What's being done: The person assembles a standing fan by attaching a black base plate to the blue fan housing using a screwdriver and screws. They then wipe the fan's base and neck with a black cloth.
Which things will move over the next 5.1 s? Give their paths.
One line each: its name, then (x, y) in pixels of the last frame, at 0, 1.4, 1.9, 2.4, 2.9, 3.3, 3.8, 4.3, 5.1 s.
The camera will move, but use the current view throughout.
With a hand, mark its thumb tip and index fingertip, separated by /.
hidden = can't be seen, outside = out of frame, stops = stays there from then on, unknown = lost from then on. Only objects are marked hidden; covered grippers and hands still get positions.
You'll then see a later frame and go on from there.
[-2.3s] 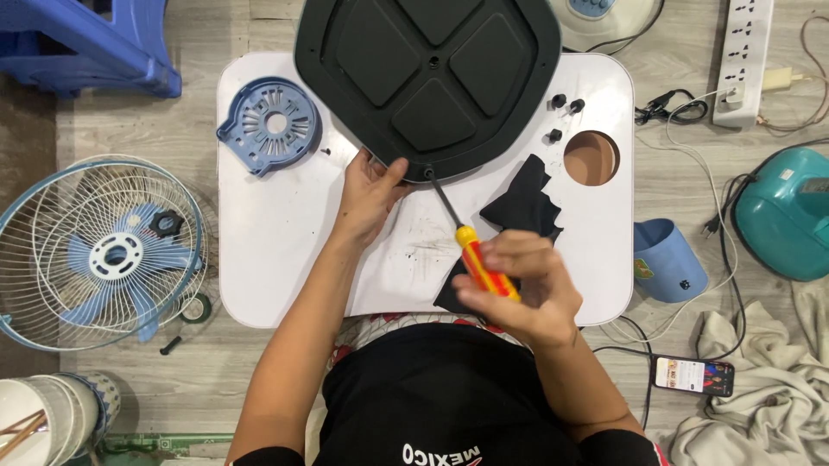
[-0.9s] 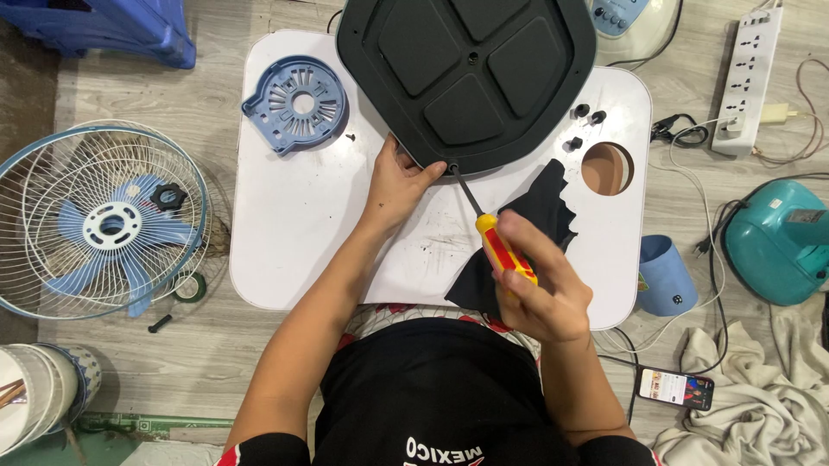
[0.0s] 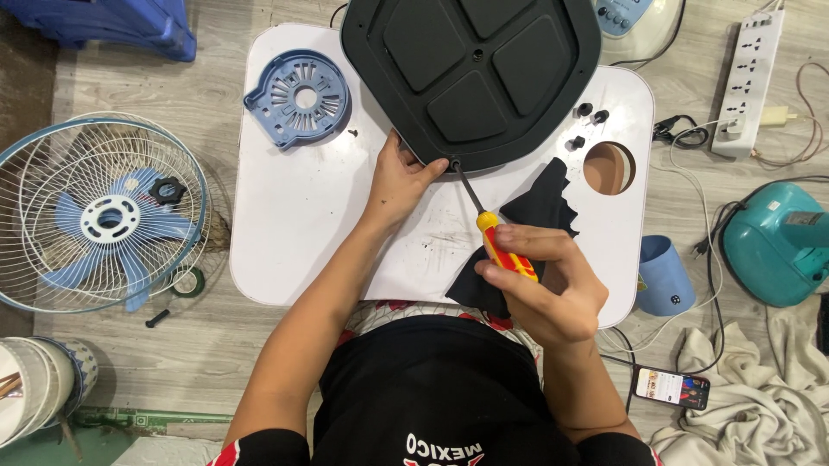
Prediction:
yellow and red screwdriver: (488, 224) (476, 220) (480, 220) (470, 219) (467, 222) (491, 228) (658, 243) (653, 247) (697, 272)
left hand: (444, 164)/(412, 124) (443, 163)/(410, 126) (442, 162)/(411, 126) (436, 170)/(417, 135) (436, 170)/(416, 132) (436, 170)/(405, 124) (438, 175)/(442, 144) (441, 172)/(447, 163) (600, 125)/(602, 132)
right hand: (487, 263)/(480, 274) (476, 268)/(448, 277) (487, 268)/(456, 269) (481, 287)/(433, 278) (460, 284)/(442, 275) (494, 288)/(482, 272) (724, 263)/(782, 244) (720, 263)/(765, 241) (779, 290)/(803, 268)

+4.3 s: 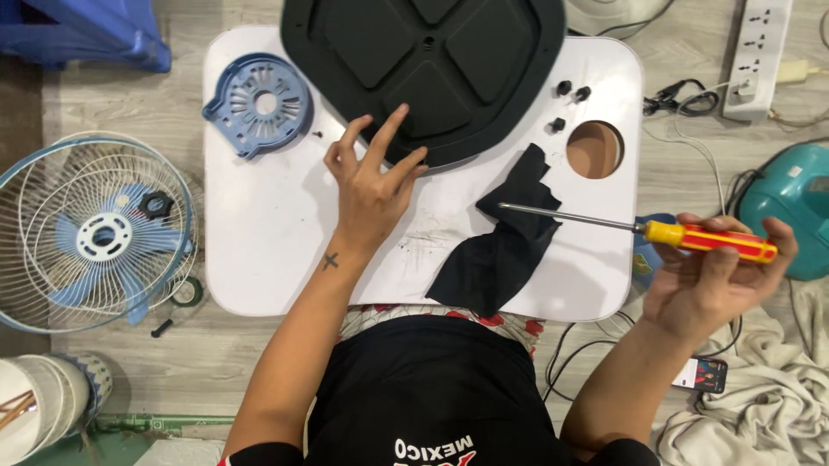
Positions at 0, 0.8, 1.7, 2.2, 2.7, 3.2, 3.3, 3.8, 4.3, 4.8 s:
yellow and red screwdriver: (652, 230) (705, 254) (669, 234) (721, 198) (695, 127) (664, 114) (669, 111) (654, 100) (647, 105) (621, 114)
small black rubber foot: (583, 93) hidden (569, 49) (566, 49) (560, 50) (563, 53) (564, 55) (556, 59) stops
left hand: (421, 162)/(426, 152) (596, 97)/(599, 104) (560, 60)/(580, 35) (555, 59)/(581, 24) (550, 58)/(580, 24) (552, 60)/(586, 28) (555, 58)/(585, 30) (543, 114)/(533, 44) (523, 115)/(543, 50) (501, 111)/(538, 49)
right hand: (725, 246)/(777, 220) (796, 271)/(826, 246) (760, 243)/(785, 215) (801, 236)/outside (731, 175)/outside (667, 160)/(753, 146) (677, 160)/(802, 117) (685, 131)/(800, 102) (675, 140)/(778, 116) (633, 153)/(695, 151)

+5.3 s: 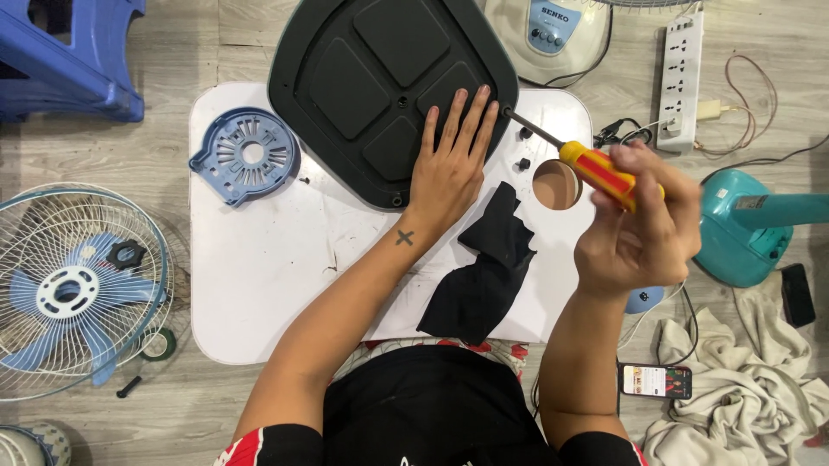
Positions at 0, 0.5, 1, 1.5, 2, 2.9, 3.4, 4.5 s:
right hand: (601, 179)/(643, 169) (604, 187)/(664, 152) (578, 186)/(620, 168) (593, 168)/(658, 154) (607, 170)/(684, 144) (581, 184)/(631, 155) (583, 169)/(631, 152) (591, 150)/(632, 140)

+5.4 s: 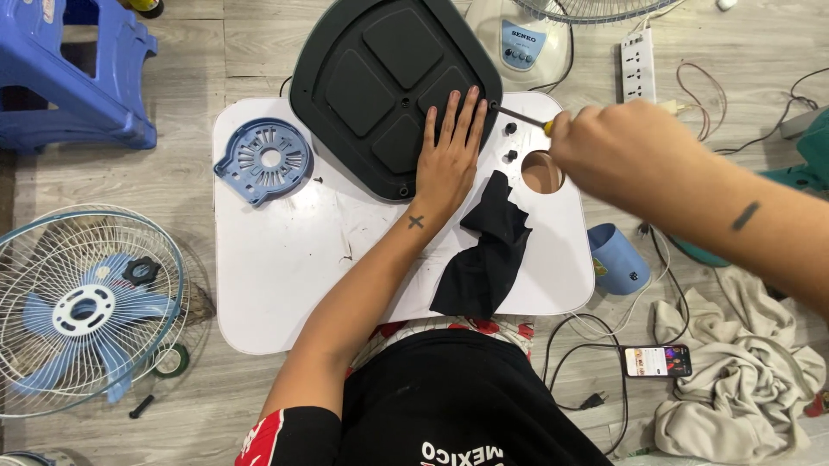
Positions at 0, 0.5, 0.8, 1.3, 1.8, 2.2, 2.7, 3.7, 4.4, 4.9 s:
yellow and red screwdriver: (551, 128) (526, 121) (530, 115) (527, 117) (557, 112) (599, 127) (575, 200) (576, 195) (578, 192) (522, 172)
small black rubber foot: (510, 155) (510, 155) (510, 155) (510, 155) (510, 155) (510, 155) (510, 155) (366, 84) (309, 90) (303, 89)
left hand: (461, 148)/(481, 100) (459, 140)/(483, 102) (467, 142)/(481, 105) (470, 142)/(483, 103) (469, 141)/(485, 103) (487, 139)/(478, 96) (485, 106)/(483, 100) (365, 95)/(372, 69) (317, 99)/(312, 75) (317, 93)/(310, 78)
right hand: (571, 146)/(588, 129) (572, 137)/(564, 133) (550, 132)/(567, 120) (556, 135)/(566, 122) (558, 115)/(577, 123) (615, 141)/(623, 125) (578, 214)/(567, 201) (580, 215)/(572, 201) (582, 213)/(575, 199) (532, 205)/(550, 182)

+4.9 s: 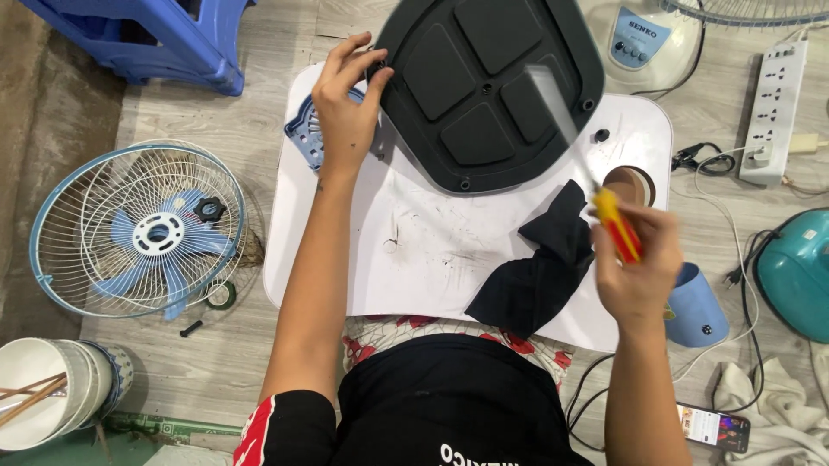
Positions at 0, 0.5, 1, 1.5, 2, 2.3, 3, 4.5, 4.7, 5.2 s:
yellow and red screwdriver: (593, 189) (449, 130) (436, 118) (379, 96) (372, 88) (381, 84) (365, 50) (336, 62) (339, 68) (340, 50)
left hand: (391, 70)/(387, 53) (387, 73)/(383, 49) (387, 74)/(386, 49) (382, 74)/(388, 55) (384, 82)/(383, 51) (383, 82)/(387, 56) (380, 86)/(382, 57) stops
right hand: (596, 227)/(624, 206) (476, 168)/(476, 136) (461, 144)/(456, 121) (368, 121)/(350, 91) (357, 119)/(343, 54) (352, 120)/(332, 69) (356, 76)/(316, 18) (344, 78)/(278, 17) (333, 80)/(281, 30) (343, 78)/(282, 36)

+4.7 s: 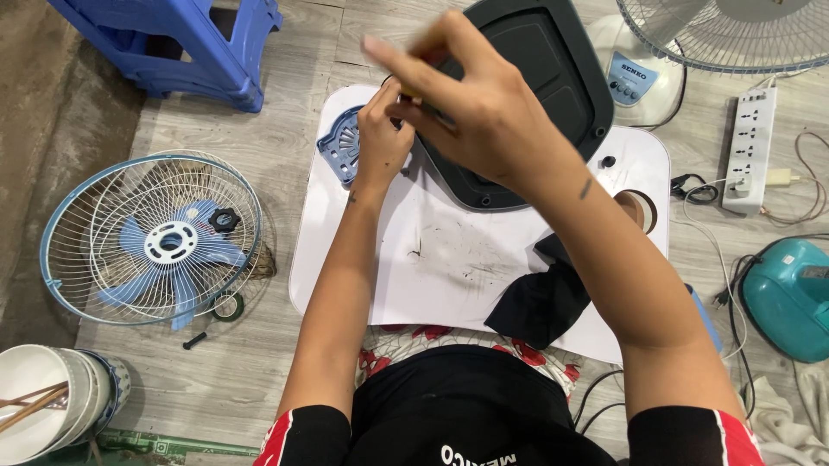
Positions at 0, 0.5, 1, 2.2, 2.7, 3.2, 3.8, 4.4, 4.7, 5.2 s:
yellow and red screwdriver: (409, 88) (413, 72) (415, 91) (401, 85) (403, 77) (405, 69) (403, 99) (389, 105) (394, 87) (520, 166)
left hand: (417, 108)/(418, 81) (412, 107)/(411, 77) (413, 113)/(414, 79) (412, 111)/(410, 93) (410, 109)/(411, 106) (416, 110)/(408, 83) (407, 112)/(410, 91) (415, 111)/(412, 104) (394, 115)/(400, 110) (420, 103)/(414, 89)
right hand: (397, 99)/(368, 52) (407, 98)/(369, 57) (406, 97)/(369, 54) (398, 113)/(347, 80) (393, 124)/(343, 87) (400, 98)/(348, 65) (408, 106)/(362, 75) (406, 113)/(347, 98) (398, 122)/(351, 97) (548, 209)/(558, 175)

